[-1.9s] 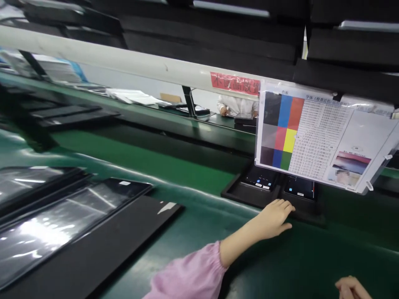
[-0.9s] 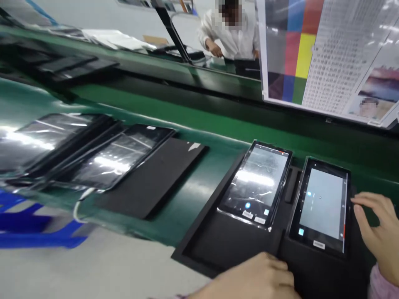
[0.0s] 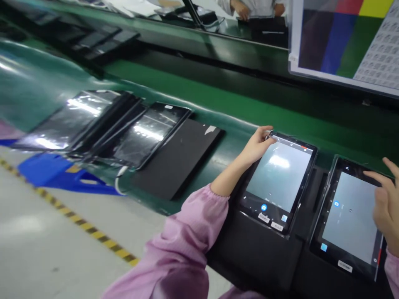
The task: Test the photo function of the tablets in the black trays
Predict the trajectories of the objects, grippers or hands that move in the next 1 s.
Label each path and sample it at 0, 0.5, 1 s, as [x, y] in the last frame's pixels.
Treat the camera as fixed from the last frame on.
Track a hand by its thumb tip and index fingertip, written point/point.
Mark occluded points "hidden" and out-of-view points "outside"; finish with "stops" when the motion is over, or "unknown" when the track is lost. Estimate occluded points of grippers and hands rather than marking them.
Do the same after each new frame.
left hand: [276, 139]/[273, 129] [277, 138]/[274, 127] [270, 134]/[264, 122]

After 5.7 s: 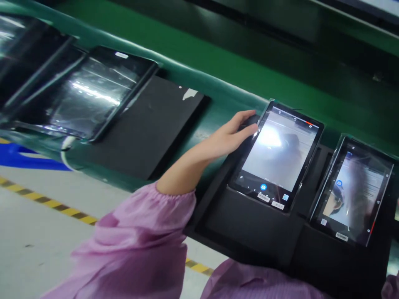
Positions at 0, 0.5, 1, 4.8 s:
left hand: [258, 127]/[255, 113] [262, 114]/[268, 112] [260, 114]/[267, 113] unknown

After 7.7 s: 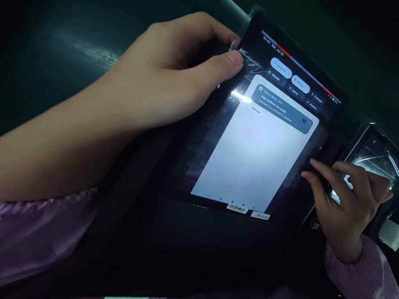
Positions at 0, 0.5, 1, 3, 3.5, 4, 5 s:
right hand: [307, 169]/[315, 165] [308, 170]/[313, 169] [306, 169]/[312, 171] [315, 158]/[318, 168] [310, 159]/[323, 173] [308, 159]/[322, 176] [325, 149]/[332, 167]

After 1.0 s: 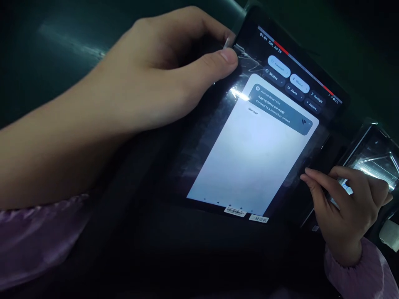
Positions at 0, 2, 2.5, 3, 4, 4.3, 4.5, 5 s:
tablet with two stickers: [262, 123] hidden hidden [265, 120] [265, 119] [268, 123] [274, 125] [274, 129]
right hand: [306, 172]/[312, 173] [315, 160]/[319, 170] [310, 161]/[323, 176] [308, 161]/[323, 179] [325, 152]/[333, 171] [318, 237]/[330, 253] [266, 250]/[249, 243] [254, 265]/[250, 237]

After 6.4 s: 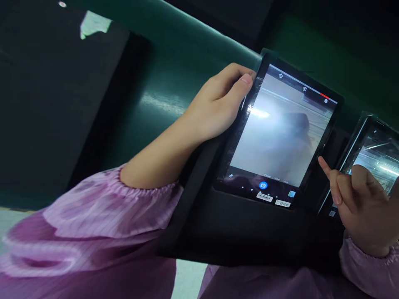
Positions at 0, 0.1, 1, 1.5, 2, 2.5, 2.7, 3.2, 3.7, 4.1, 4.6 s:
tablet with two stickers: [281, 131] [280, 132] [280, 136] [279, 137] [278, 138] [278, 138] [278, 138] [278, 137] [280, 138] [280, 138] [287, 136]
left hand: [252, 76]/[257, 84] [252, 75]/[257, 85] [249, 76]/[259, 85] [247, 77]/[257, 86] [248, 76]/[258, 87] [252, 76]/[260, 86] [251, 77]/[260, 87] [249, 76]/[261, 83] [252, 77]/[262, 85] [250, 76]/[256, 88] [252, 74]/[266, 81]
right hand: outside/[367, 204] outside/[366, 206] outside/[359, 217] outside/[359, 219] outside/[368, 202] outside/[359, 211] outside/[351, 215] [388, 210]/[340, 222] [377, 207]/[338, 220] [355, 230]/[345, 238] [261, 233]/[257, 204]

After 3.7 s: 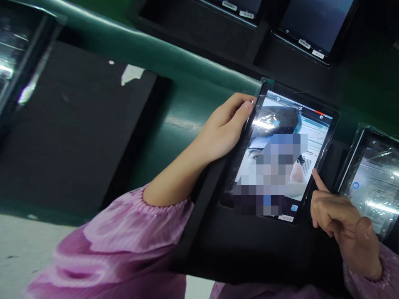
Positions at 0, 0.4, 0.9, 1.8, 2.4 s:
tablet with two stickers: [282, 151] [282, 151] [289, 149] [258, 184] [270, 204]
left hand: [252, 102]/[262, 105] [250, 101]/[257, 109] [252, 99]/[266, 102] [266, 145]/[252, 113] [194, 217]/[212, 193]
right hand: [370, 225]/[340, 235] [353, 248]/[348, 255] [265, 249]/[261, 219] outside [371, 201]/[358, 176]

